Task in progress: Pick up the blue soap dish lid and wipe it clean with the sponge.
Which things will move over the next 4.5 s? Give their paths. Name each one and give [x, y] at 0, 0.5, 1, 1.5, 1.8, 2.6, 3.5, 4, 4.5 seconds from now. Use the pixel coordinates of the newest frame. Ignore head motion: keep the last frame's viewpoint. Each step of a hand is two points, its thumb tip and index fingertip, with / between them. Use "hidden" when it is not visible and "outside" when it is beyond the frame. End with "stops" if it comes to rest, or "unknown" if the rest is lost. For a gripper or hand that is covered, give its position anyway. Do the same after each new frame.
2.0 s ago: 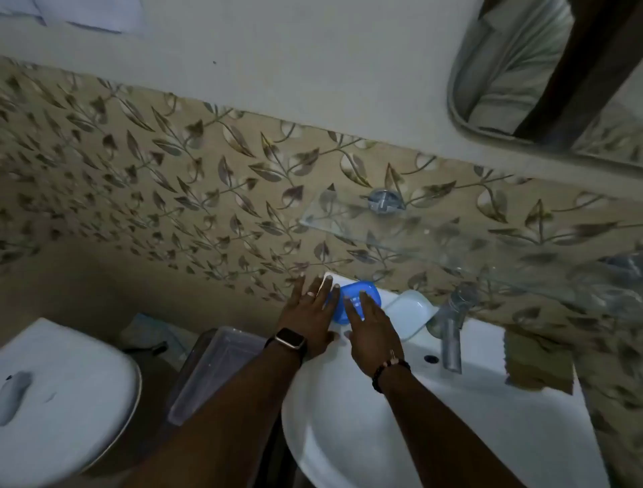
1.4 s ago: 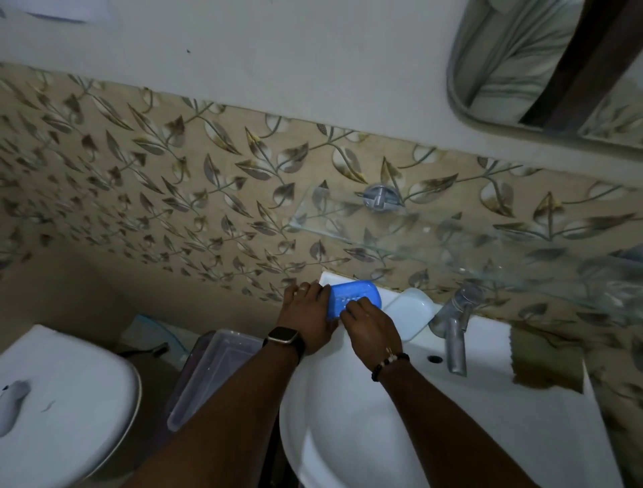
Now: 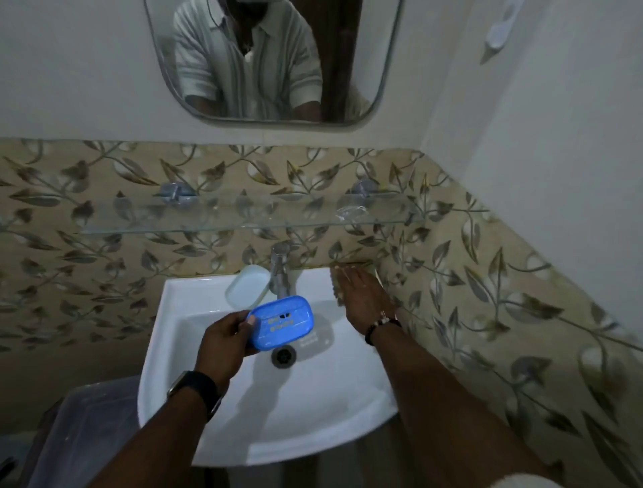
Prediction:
blue slotted soap dish lid: [280, 323] [280, 317] [294, 300] [277, 312] [261, 302] [255, 292] [241, 298] [254, 291] [251, 292]
olive green scouring sponge: [347, 280] [353, 282] [324, 274] [299, 285] [265, 294] [249, 292] [253, 286] [256, 303] [250, 308]
left hand: [254, 318]/[260, 315] [249, 313]/[257, 308] [268, 293]/[275, 297] [258, 302]/[266, 302] [241, 291]/[251, 293] [222, 288]/[234, 292] [218, 289]/[230, 292] stops
right hand: [352, 290]/[343, 275] [353, 296]/[347, 284] [328, 283]/[318, 270] [306, 307]/[298, 300] [273, 325]/[246, 310] [256, 324]/[229, 309] [271, 296]/[251, 281] [254, 309]/[250, 318] [257, 322]/[247, 320]

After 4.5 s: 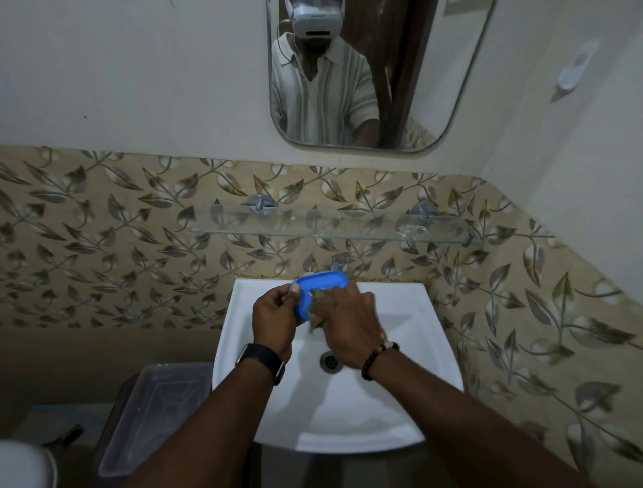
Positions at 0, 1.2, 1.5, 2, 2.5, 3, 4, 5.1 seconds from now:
blue slotted soap dish lid: [320, 293] [319, 296] [330, 300] [331, 291] [309, 307] [327, 304] [347, 295] [349, 282]
olive green scouring sponge: [320, 306] [333, 296] [324, 308] [318, 315] [344, 307] [359, 289] [384, 294] [350, 289]
left hand: [294, 288]/[301, 291] [298, 289]/[305, 291] [304, 293]/[313, 300] [308, 298]/[313, 295] [291, 301]/[305, 302] [320, 292]/[319, 296] [316, 276]/[323, 286] [330, 284]/[336, 290]
right hand: [327, 318]/[317, 316] [346, 314]/[338, 298] [330, 306]/[322, 307] [338, 319]/[321, 307] [354, 305]/[340, 282] [367, 279]/[350, 266] [380, 289]/[372, 286] [354, 301]/[335, 290]

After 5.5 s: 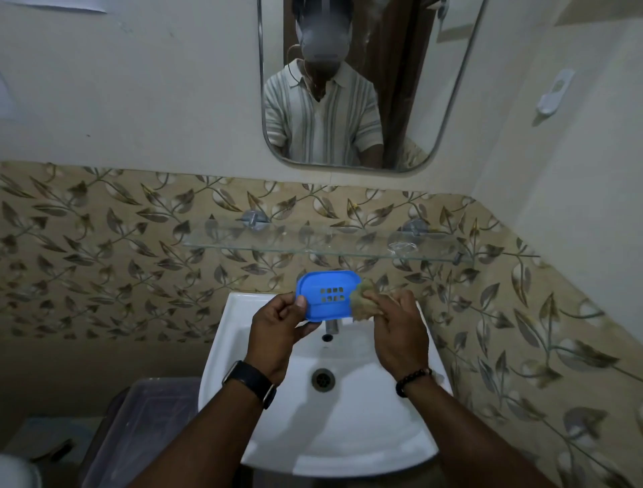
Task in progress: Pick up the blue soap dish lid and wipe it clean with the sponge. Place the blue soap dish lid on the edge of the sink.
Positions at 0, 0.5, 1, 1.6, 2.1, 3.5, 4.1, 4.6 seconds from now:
blue slotted soap dish lid: [330, 295] [353, 320] [334, 331] [306, 314] [299, 333] [317, 324] [268, 311] [243, 308]
olive green scouring sponge: [364, 301] [380, 305] [383, 323] [310, 373] [370, 363] [398, 314] stops
left hand: [302, 298]/[309, 301] [321, 319]/[335, 301] [307, 327]/[311, 314] [277, 319]/[278, 305] [269, 333]/[275, 320] [292, 315]/[295, 305] [246, 317]/[244, 307] [226, 315]/[223, 310]
right hand: [379, 314]/[366, 296] [374, 315]/[376, 302] [364, 328]/[374, 314] [309, 379]/[295, 362] [373, 361]/[368, 352] [388, 337]/[394, 316] [281, 322]/[282, 311] [266, 328]/[257, 320]

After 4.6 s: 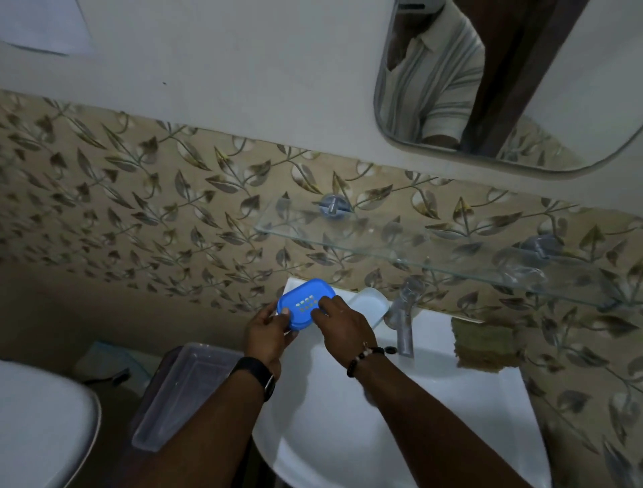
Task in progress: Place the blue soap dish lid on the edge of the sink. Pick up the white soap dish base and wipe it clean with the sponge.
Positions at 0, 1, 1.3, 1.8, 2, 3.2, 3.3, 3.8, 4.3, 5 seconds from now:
white soap dish base: [369, 306] [366, 304] [357, 316] [348, 372] [352, 380] [378, 360] [380, 360] [393, 377] [375, 382] [382, 378]
olive green scouring sponge: [486, 346] [486, 346] [486, 346] [486, 346] [486, 346] [479, 349] [482, 347] [385, 374] [364, 405] [356, 404]
left hand: [288, 311]/[284, 303] [305, 322]/[286, 309] [313, 327]/[317, 336] [339, 365]/[342, 378] [357, 376]/[357, 378] [354, 337]/[362, 353] [356, 333]/[363, 349] [369, 347]/[376, 394] [356, 354]/[361, 402] [347, 351]/[354, 391]
right hand: [331, 334]/[322, 324] [356, 341]/[355, 340] [345, 346]/[346, 348] [341, 389]/[340, 403] [348, 402]/[349, 416] [490, 356]/[481, 348] [490, 347]/[486, 342] [399, 391]/[388, 384] [370, 433]/[358, 409] [356, 431]/[353, 387]

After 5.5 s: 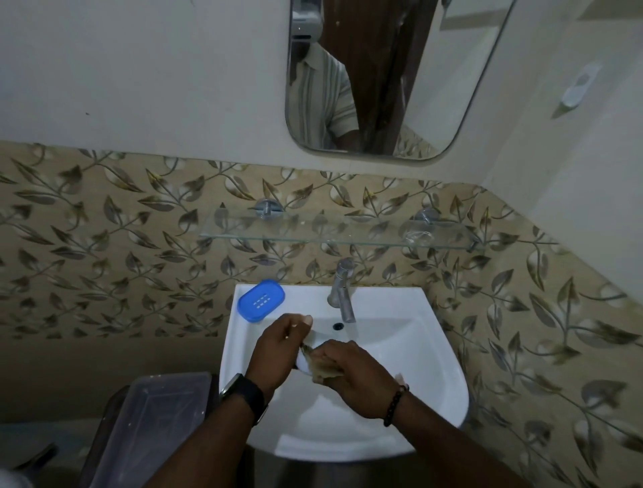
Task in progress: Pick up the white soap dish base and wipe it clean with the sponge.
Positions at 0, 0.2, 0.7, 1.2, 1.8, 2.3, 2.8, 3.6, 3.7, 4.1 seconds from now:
white soap dish base: [311, 360] [324, 350] [343, 324] [360, 301] [353, 323] [345, 333] [349, 347] [318, 322] [307, 314] [306, 298]
olive green scouring sponge: [321, 364] [344, 345] [347, 321] [401, 293] [375, 304] [370, 360] [371, 380] [361, 374] [364, 375] [381, 378]
left hand: [307, 317]/[312, 332] [312, 327]/[308, 335] [325, 311]/[329, 327] [332, 307]/[348, 312] [352, 304]/[354, 308] [347, 361]/[354, 357] [319, 341]/[305, 336] [293, 330]/[303, 334] [287, 325]/[295, 324] [297, 313]/[303, 315]
right hand: [313, 373]/[313, 366] [330, 359]/[329, 346] [346, 335]/[343, 306] [380, 298]/[383, 281] [370, 311]/[363, 297] [367, 325]/[357, 324] [368, 359]/[371, 361] [367, 348]/[365, 359] [369, 353]/[369, 359] [383, 366]/[386, 365]

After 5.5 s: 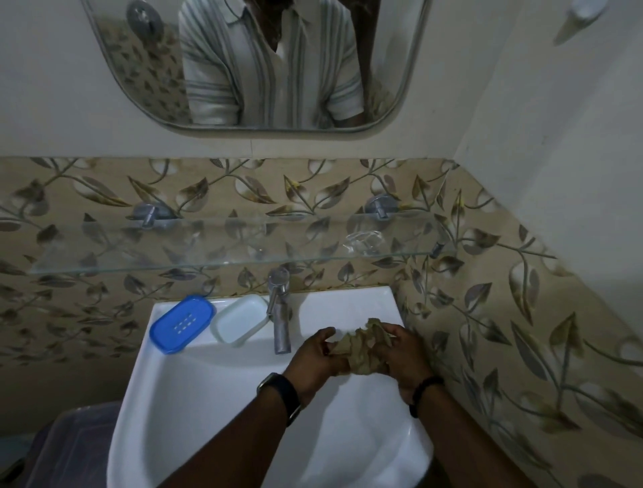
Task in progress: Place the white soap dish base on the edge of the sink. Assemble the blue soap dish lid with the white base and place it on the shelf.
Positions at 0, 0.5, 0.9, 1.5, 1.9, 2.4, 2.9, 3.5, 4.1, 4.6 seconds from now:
white soap dish base: [241, 319] [241, 319] [241, 319] [241, 319] [241, 319] [241, 319] [241, 319] [220, 332] [123, 386] [114, 394]
olive green scouring sponge: [360, 348] [354, 349] [358, 344] [363, 311] [362, 307] [366, 319] stops
left hand: [354, 365]/[340, 334] [335, 334]/[331, 334] [346, 342]/[346, 344] [355, 340]/[359, 321] [359, 327]/[363, 313] [211, 339]/[194, 301] [190, 355]/[179, 317] [176, 344]/[194, 351] [54, 409]/[85, 406] [28, 418]/[66, 410]
right hand: [369, 345]/[369, 325] [376, 335]/[373, 321] [379, 335]/[381, 343] [369, 340]/[369, 314] [365, 323]/[374, 302] [218, 331]/[235, 279] [197, 354]/[210, 316] [210, 385]/[198, 383] [187, 344]/[170, 311] [199, 345]/[182, 333]

